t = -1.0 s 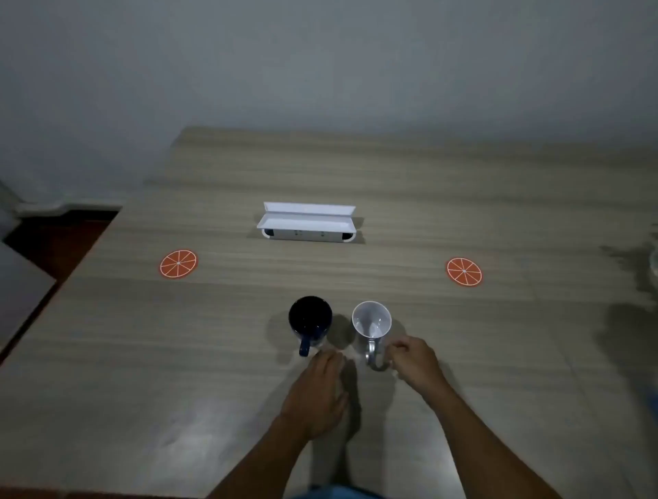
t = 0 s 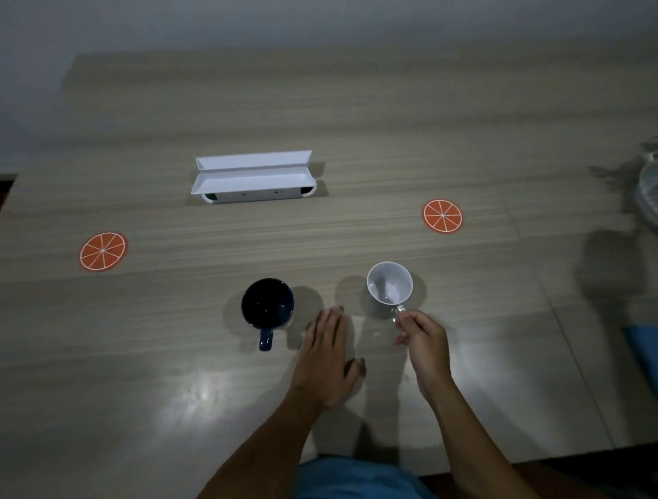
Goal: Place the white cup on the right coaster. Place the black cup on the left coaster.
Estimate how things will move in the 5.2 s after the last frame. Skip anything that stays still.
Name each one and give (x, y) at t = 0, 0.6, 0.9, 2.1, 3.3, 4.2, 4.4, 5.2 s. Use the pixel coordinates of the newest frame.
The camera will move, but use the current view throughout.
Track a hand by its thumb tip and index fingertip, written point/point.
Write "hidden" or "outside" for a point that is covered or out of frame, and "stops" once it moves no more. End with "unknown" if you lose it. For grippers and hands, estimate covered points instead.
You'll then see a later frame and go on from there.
white cup: (390, 286) (427, 240) (446, 212) (456, 195) (451, 204) (451, 204) (451, 204) hidden
black cup: (268, 307) (268, 307) (268, 307) (268, 307) (268, 307) (271, 306) (267, 307) (137, 273)
left hand: (360, 356)/(343, 313) (377, 288)/(356, 257) (376, 287)/(356, 255) (374, 288)/(355, 257) (355, 343)/(345, 309) (210, 362)/(194, 335) (182, 352)/(164, 326) (101, 323)/(73, 302)
right hand: (402, 315)/(393, 321) (436, 270)/(426, 271) (453, 243)/(446, 238) (462, 222)/(455, 218) (412, 297)/(405, 292) (262, 337)/(256, 343) (251, 338)/(241, 352) (143, 292)/(127, 310)

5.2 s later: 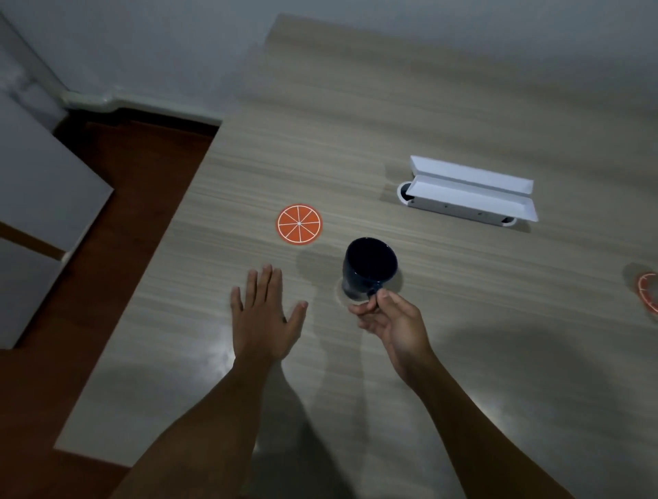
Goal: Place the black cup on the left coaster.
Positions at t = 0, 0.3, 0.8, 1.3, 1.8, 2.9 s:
black cup: (368, 268) (327, 227) (303, 199) (303, 201) (299, 205) (295, 208)
right hand: (382, 293)/(369, 309) (338, 250)/(325, 264) (309, 225)/(298, 236) (307, 226)/(296, 237) (299, 230)/(287, 242) (287, 235)/(278, 240)

